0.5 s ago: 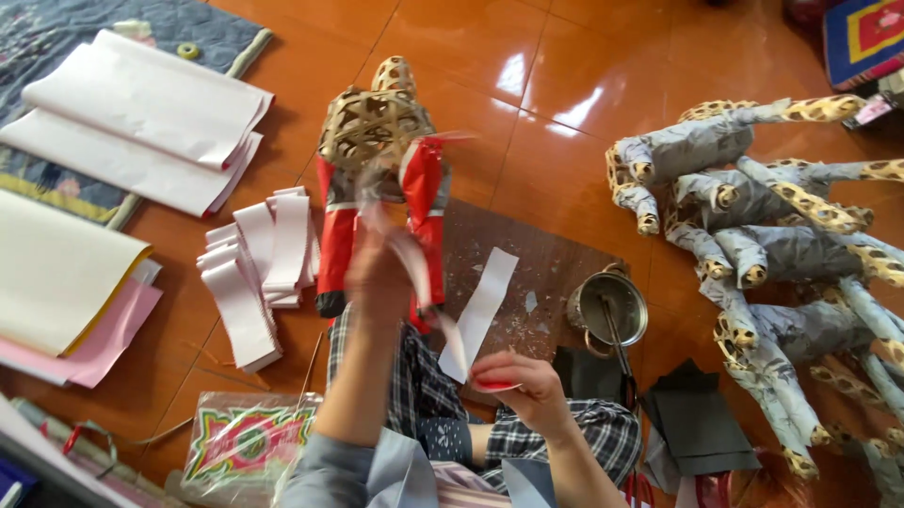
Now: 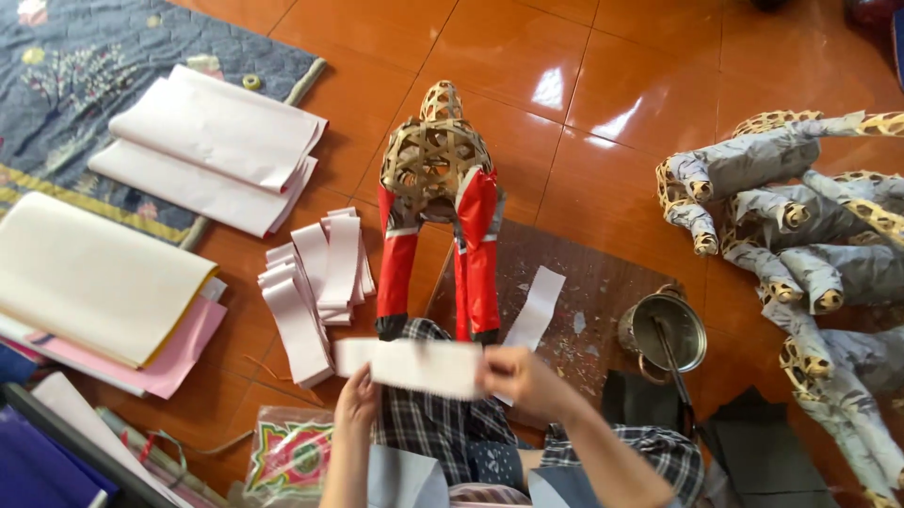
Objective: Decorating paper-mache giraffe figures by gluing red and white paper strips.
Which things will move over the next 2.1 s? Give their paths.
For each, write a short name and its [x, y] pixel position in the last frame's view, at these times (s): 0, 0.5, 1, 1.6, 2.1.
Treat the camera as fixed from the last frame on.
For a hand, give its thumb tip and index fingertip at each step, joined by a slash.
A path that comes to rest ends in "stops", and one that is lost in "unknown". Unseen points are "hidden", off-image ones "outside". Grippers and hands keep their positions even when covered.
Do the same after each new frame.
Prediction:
red and white paper strip: [412, 368] [432, 218] [444, 210] [461, 196] [461, 191]
left hand: [364, 359]/[371, 348] [360, 230]/[353, 222] [392, 213]/[390, 214] [435, 219]/[435, 201] [426, 206]/[428, 198]
right hand: [480, 383]/[481, 388] [494, 198]/[490, 208] [500, 191]/[491, 194] [491, 187]/[486, 192] [486, 182]/[488, 198]

